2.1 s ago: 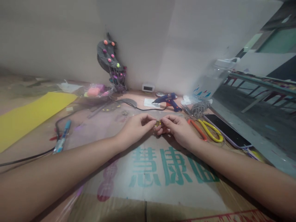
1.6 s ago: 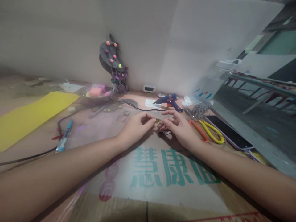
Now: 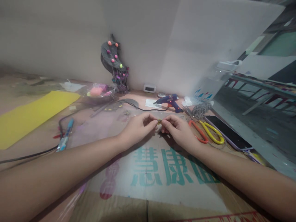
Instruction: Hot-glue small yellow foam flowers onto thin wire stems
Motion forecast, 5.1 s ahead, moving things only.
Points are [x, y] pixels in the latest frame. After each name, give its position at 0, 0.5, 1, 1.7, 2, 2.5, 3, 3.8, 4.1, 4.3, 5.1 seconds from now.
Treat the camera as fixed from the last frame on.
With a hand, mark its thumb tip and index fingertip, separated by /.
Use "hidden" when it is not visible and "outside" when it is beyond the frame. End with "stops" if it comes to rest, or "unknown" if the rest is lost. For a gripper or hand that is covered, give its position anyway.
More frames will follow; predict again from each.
right hand: [162, 120]/[163, 125] [162, 121]/[161, 123] [163, 121]/[164, 122] [162, 122]/[162, 117] [161, 122]/[163, 119] [163, 120]/[163, 123] [161, 120]/[160, 124] [161, 121]/[160, 124] [161, 123]/[158, 121] [162, 121]/[159, 121] [161, 121]/[162, 124]

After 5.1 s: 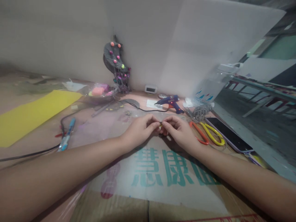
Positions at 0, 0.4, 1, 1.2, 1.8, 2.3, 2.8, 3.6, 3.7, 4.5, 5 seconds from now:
right hand: [162, 122]/[163, 125] [162, 123]/[162, 125] [162, 122]/[162, 126] [162, 121]/[162, 126] [168, 118]/[166, 118] [163, 122]/[163, 125] [182, 108]/[179, 117] [164, 122]/[162, 115] [162, 125]/[160, 114] [165, 121]/[162, 124] [163, 122]/[161, 123]

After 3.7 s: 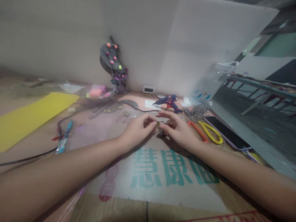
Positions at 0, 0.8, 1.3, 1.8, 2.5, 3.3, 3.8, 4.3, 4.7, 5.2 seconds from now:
left hand: [156, 123]/[156, 125] [156, 123]/[156, 124] [156, 123]/[156, 125] [157, 125]/[157, 126] [157, 122]/[156, 127] [155, 119]/[154, 122] [153, 118]/[148, 127] [157, 120]/[157, 124] [156, 122]/[156, 127] [152, 120]/[155, 119]
right hand: [160, 125]/[158, 114] [163, 121]/[160, 124] [161, 122]/[160, 123] [160, 122]/[160, 125] [159, 124]/[159, 127] stops

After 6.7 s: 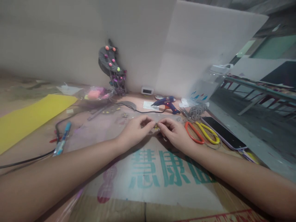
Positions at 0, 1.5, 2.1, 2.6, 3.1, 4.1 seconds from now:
right hand: [158, 124]/[157, 128] [157, 125]/[156, 127] [161, 121]/[161, 124] [161, 121]/[161, 125] [157, 129]/[157, 134] [173, 108]/[175, 99]

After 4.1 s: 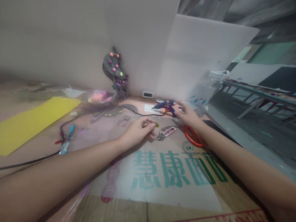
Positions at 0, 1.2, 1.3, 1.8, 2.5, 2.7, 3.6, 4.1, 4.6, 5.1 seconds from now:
small yellow foam flower on grey stem: [157, 125] [154, 121] [153, 121] [153, 122] [153, 122] [154, 122] [154, 122] [154, 122] [154, 123] [153, 120]
blue hot glue gun: [166, 106] [180, 124] [178, 126] stops
left hand: [156, 124]/[155, 126] [153, 121]/[151, 124] stops
right hand: [173, 111]/[175, 103] [173, 129]/[174, 127] [171, 131]/[171, 129] stops

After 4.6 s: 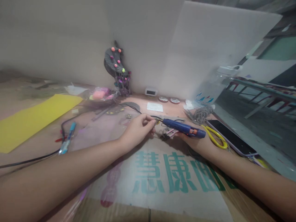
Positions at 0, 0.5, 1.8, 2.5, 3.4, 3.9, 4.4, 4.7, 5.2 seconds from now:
blue hot glue gun: [182, 128] [181, 128] [167, 102] stops
left hand: [156, 121]/[154, 124] [155, 119]/[153, 122] [156, 121]/[154, 124] [154, 120]/[153, 122] [156, 122]/[155, 125] [155, 118]/[156, 117] [157, 124]/[157, 125] stops
right hand: [175, 132]/[177, 130] [175, 132]/[177, 130] [171, 110]/[172, 104] [158, 122]/[157, 123] [160, 122]/[160, 126] [162, 120]/[162, 125] [160, 121]/[160, 125] [161, 124]/[161, 118] [165, 122]/[162, 127]

